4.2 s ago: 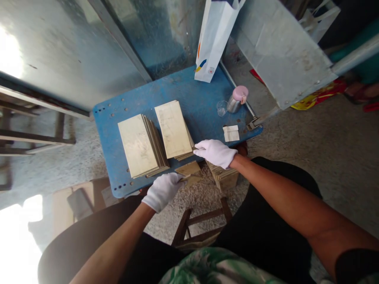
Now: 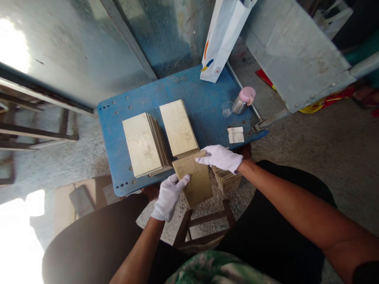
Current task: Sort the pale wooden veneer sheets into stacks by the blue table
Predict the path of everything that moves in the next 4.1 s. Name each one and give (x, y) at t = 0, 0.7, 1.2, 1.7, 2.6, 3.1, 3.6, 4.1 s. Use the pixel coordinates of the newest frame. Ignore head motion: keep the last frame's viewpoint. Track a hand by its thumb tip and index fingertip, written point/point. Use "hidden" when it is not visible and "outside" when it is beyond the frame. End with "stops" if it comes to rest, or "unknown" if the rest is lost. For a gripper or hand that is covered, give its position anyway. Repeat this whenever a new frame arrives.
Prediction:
pale wooden veneer sheet: (178, 127) (178, 127) (178, 127) (178, 127) (178, 127) (178, 127) (178, 130) (182, 138)
left hand: (189, 176)/(188, 172) (193, 186)/(192, 175) (191, 179)/(193, 179) (190, 176)/(190, 177) unknown
right hand: (196, 161)/(198, 158) (204, 181)/(201, 176) (200, 178)/(199, 173) (197, 163)/(198, 163) (197, 151)/(197, 143) (194, 154)/(196, 145) (192, 156)/(193, 153) (191, 153)/(201, 159)

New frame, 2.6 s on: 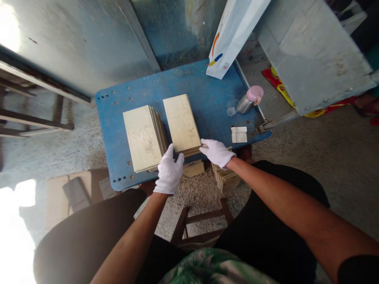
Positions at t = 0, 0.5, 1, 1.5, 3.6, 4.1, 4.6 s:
pale wooden veneer sheet: (181, 123) (181, 123) (182, 125) (186, 134) (185, 166) (198, 180) (194, 190)
right hand: (200, 149)/(200, 141) (197, 152)/(199, 142) (195, 153)/(196, 151) (194, 150)/(205, 157) (195, 168)/(200, 168) (204, 175)/(201, 166) (204, 188)/(201, 185)

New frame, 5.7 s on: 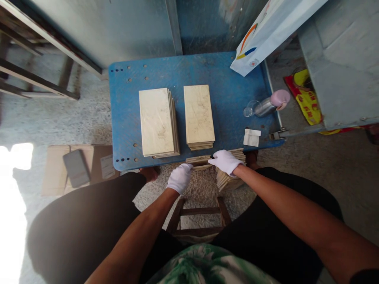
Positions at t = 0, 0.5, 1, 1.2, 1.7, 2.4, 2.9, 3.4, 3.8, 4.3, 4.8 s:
pale wooden veneer sheet: (198, 114) (198, 114) (198, 114) (198, 114) (200, 114) (199, 114) (200, 112) (205, 135) (207, 146) (208, 176) (205, 193)
left hand: (194, 170)/(193, 168) (192, 169)/(193, 168) (194, 166)/(194, 166) (192, 154)/(191, 148) (195, 141)/(187, 132) (207, 148)/(197, 134) (204, 143)/(193, 133) (191, 128)/(201, 129) (203, 136)/(202, 134) (203, 180)/(201, 177) (202, 193)/(207, 186)
right hand: (209, 161)/(214, 163) (210, 151)/(214, 157) (211, 147)/(214, 147) (212, 143)/(212, 141) (208, 144)/(206, 138) (213, 133)/(214, 134) (214, 129)/(216, 131) (215, 155)/(219, 156) (211, 166)/(219, 167) (215, 162)/(216, 153) (201, 192)/(223, 159)

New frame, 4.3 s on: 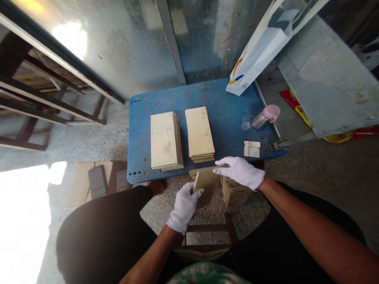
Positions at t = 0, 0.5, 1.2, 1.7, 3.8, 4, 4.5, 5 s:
pale wooden veneer sheet: (207, 185) (205, 202) (195, 187) (193, 187) hidden hidden hidden (197, 185)
pale wooden veneer sheet: (200, 131) (200, 131) (200, 131) (200, 131) (204, 151) (203, 164) (205, 178) (220, 188)
left hand: (203, 189)/(202, 187) (203, 203)/(209, 197) (194, 201)/(193, 195) (204, 205)/(204, 201) (189, 173)/(200, 171) (194, 178)/(200, 176) (200, 189)/(204, 186) (209, 202)/(213, 197)
right hand: (212, 171)/(214, 163) (200, 199)/(221, 169) (195, 185)/(218, 169) (192, 177)/(214, 163) (195, 182)/(217, 157) (194, 195)/(216, 171) (200, 181)/(226, 163) (232, 176)/(233, 170)

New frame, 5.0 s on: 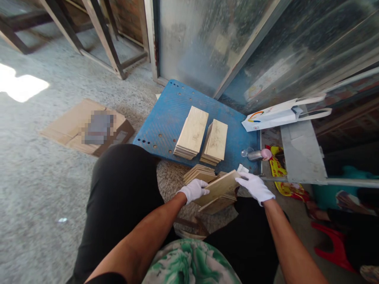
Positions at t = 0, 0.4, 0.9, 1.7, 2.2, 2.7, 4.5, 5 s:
pale wooden veneer sheet: (217, 188) (218, 194) (199, 182) (200, 180) stops
pale wooden veneer sheet: (217, 140) (217, 140) (217, 140) (217, 140) (217, 140) (217, 136) (216, 168) (226, 175)
left hand: (209, 193)/(211, 192) (203, 196)/(206, 194) (196, 193)/(192, 190) (197, 192)/(193, 191) (198, 193)/(195, 191) (205, 185)/(204, 183) (215, 183)/(213, 183) (211, 193)/(211, 190)
right hand: (237, 180)/(236, 177) (231, 191)/(230, 193) (201, 184)/(203, 185) (214, 167)/(215, 165) (206, 152)/(226, 149) (204, 152)/(224, 148) unknown

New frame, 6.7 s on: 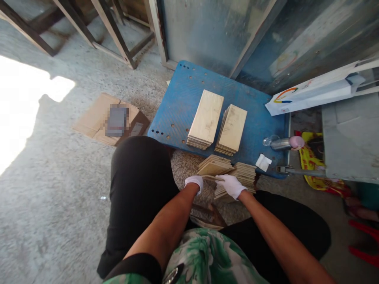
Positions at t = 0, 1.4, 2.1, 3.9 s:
pale wooden veneer sheet: (209, 177) (215, 169) (215, 169) hidden
pale wooden veneer sheet: (233, 128) (233, 128) (233, 128) (232, 165)
left hand: (203, 191)/(200, 187) (211, 187)/(207, 184) (214, 186)/(209, 184) (230, 172)/(227, 169)
right hand: (217, 181)/(215, 177) (218, 139)/(243, 138) (214, 138)/(242, 137) (246, 168)/(254, 163)

